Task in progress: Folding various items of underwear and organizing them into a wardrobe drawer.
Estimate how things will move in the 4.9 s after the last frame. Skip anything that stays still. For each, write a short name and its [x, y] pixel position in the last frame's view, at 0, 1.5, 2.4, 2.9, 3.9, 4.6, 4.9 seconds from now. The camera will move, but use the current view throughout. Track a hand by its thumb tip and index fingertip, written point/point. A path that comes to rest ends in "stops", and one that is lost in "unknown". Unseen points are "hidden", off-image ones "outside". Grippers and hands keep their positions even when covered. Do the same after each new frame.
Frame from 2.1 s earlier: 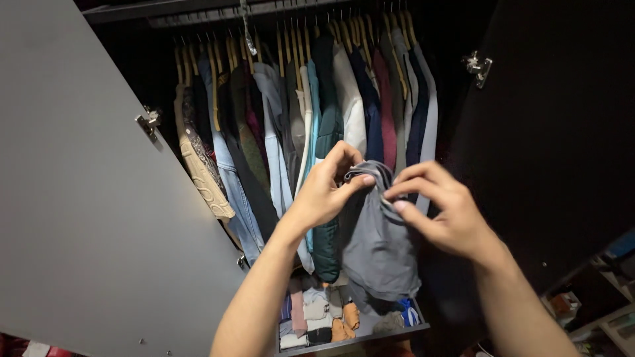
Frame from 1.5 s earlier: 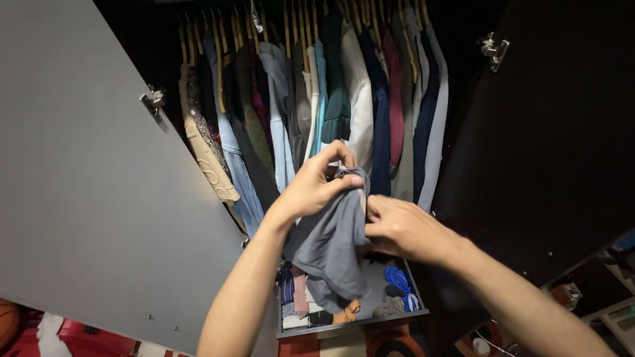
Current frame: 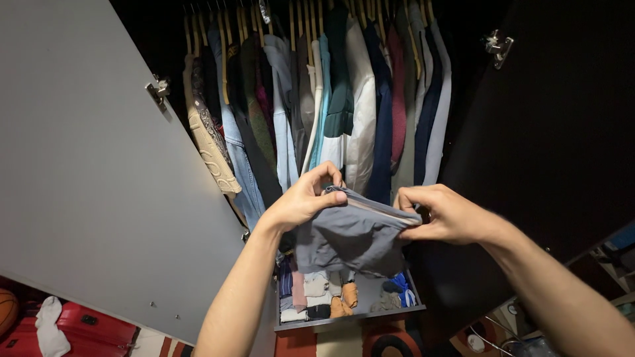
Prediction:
gray underwear: [351, 232] [367, 200] [383, 243] [370, 237] [364, 213] [366, 211] [367, 207]
left hand: [346, 198]/[337, 187] [350, 173]/[331, 171] [382, 199]/[389, 186] [378, 194]/[365, 168] [360, 185]/[359, 174] [352, 182]/[360, 173] [351, 190]/[358, 169]
right hand: [401, 238]/[416, 218] [373, 172]/[381, 164] [393, 185]/[384, 167] [390, 184]/[385, 167] [383, 191]/[366, 171] [385, 185]/[370, 174] [373, 188]/[368, 163]

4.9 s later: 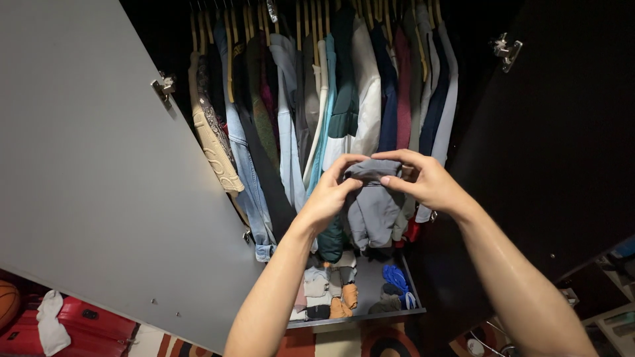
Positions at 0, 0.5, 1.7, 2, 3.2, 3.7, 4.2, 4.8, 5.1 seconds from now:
gray underwear: [374, 200] [372, 189] [363, 185] [366, 185] [350, 322] [346, 337] [356, 318] [345, 323] [354, 318]
dark navy socks: [391, 291] [391, 291] [391, 291] [391, 291] [391, 291] [391, 291] [391, 291] [391, 291] [369, 293]
left hand: [359, 183]/[367, 161] [365, 171]/[367, 166] [361, 190]/[355, 170] [360, 195]/[359, 174] [352, 345]/[354, 333] [342, 350]/[339, 345] [321, 340]/[325, 340] stops
right hand: [382, 181]/[377, 156] [387, 178]/[378, 164] [388, 193]/[372, 173] [375, 201]/[368, 174] [368, 351]/[359, 338] outside/[360, 356] [369, 337]/[366, 324] [353, 343]/[350, 333] [385, 313]/[385, 305]

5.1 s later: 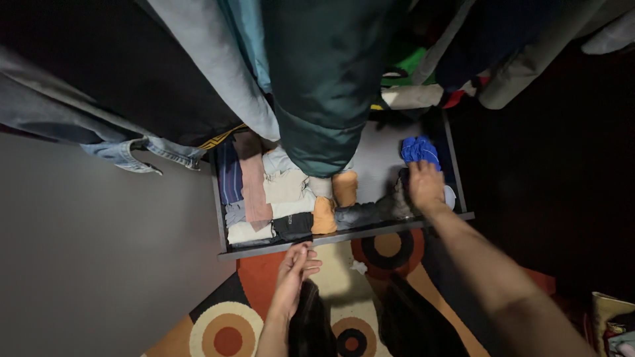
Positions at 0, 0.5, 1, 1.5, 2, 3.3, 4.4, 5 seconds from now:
dark navy socks: [407, 176] [498, 171] hidden hidden hidden hidden hidden hidden
left hand: [302, 249]/[311, 245] [311, 262]/[317, 255] unknown
right hand: [410, 180]/[410, 168] [459, 166]/[458, 166] unknown

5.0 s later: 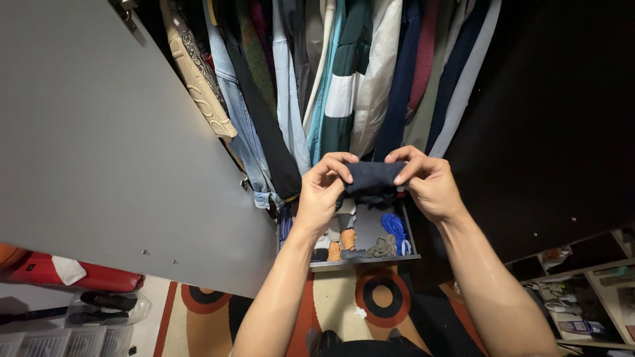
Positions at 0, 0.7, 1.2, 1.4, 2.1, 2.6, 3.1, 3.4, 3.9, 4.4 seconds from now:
dark navy socks: [374, 181] [394, 203] [370, 181] [343, 188] [319, 234] [311, 240] [318, 235] stops
bright blue briefs: [394, 228] [394, 228] [394, 228] [394, 228] [394, 228] [394, 228] [394, 228] [390, 222] [391, 203] [372, 261]
left hand: [349, 177]/[347, 180] [367, 198]/[364, 178] [350, 183]/[351, 169] [341, 198]/[339, 187] [314, 297]/[313, 294] [315, 332]/[314, 333] [320, 305]/[318, 306] [332, 281]/[333, 283] [350, 268]/[351, 269] [371, 242]/[366, 237]
right hand: [397, 182]/[401, 183] [428, 199]/[436, 207] [389, 181]/[384, 168] [370, 200]/[363, 192] [333, 254]/[330, 246] [321, 255]/[321, 255] [375, 241]/[379, 234] [389, 227]/[399, 218] [395, 216]/[400, 207] [376, 250]/[381, 242]

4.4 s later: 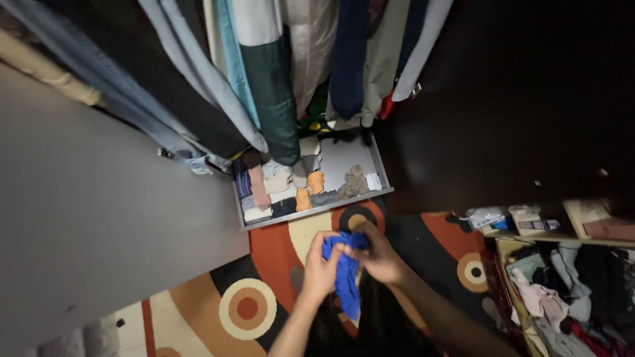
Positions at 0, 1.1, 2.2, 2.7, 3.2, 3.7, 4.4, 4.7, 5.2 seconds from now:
bright blue briefs: [345, 266] outside [341, 132] [342, 138] [339, 173] hidden [435, 250] outside [424, 295]
left hand: [343, 245]/[337, 236] outside [193, 52]/[174, 59] [226, 90]/[203, 59] [213, 74]/[182, 57] unknown
right hand: [350, 249]/[356, 235] outside [483, 56]/[485, 29] [457, 60]/[486, 41] [482, 78]/[461, 27] outside/[621, 100] outside [483, 7]/outside [384, 170]/[380, 106]

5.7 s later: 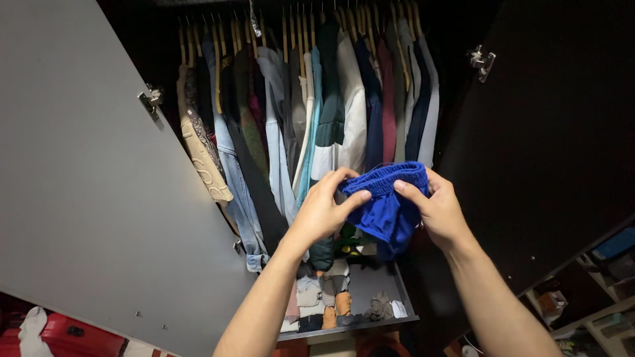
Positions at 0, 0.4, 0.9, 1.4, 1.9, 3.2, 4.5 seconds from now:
bright blue briefs: [387, 205] [373, 202] [374, 210] [388, 214] [369, 204] [361, 198] [336, 206]
left hand: [371, 196]/[357, 180] [364, 182]/[345, 176] [356, 195]/[359, 186] [383, 219]/[386, 200] [381, 198]/[370, 168] [365, 196]/[358, 170] [328, 217]/[324, 199]
right hand: [398, 185]/[391, 177] [385, 179]/[393, 169] [396, 182]/[390, 174] [400, 181]/[382, 166] [409, 162]/[389, 165] [370, 189]/[366, 161] [338, 218]/[338, 195]

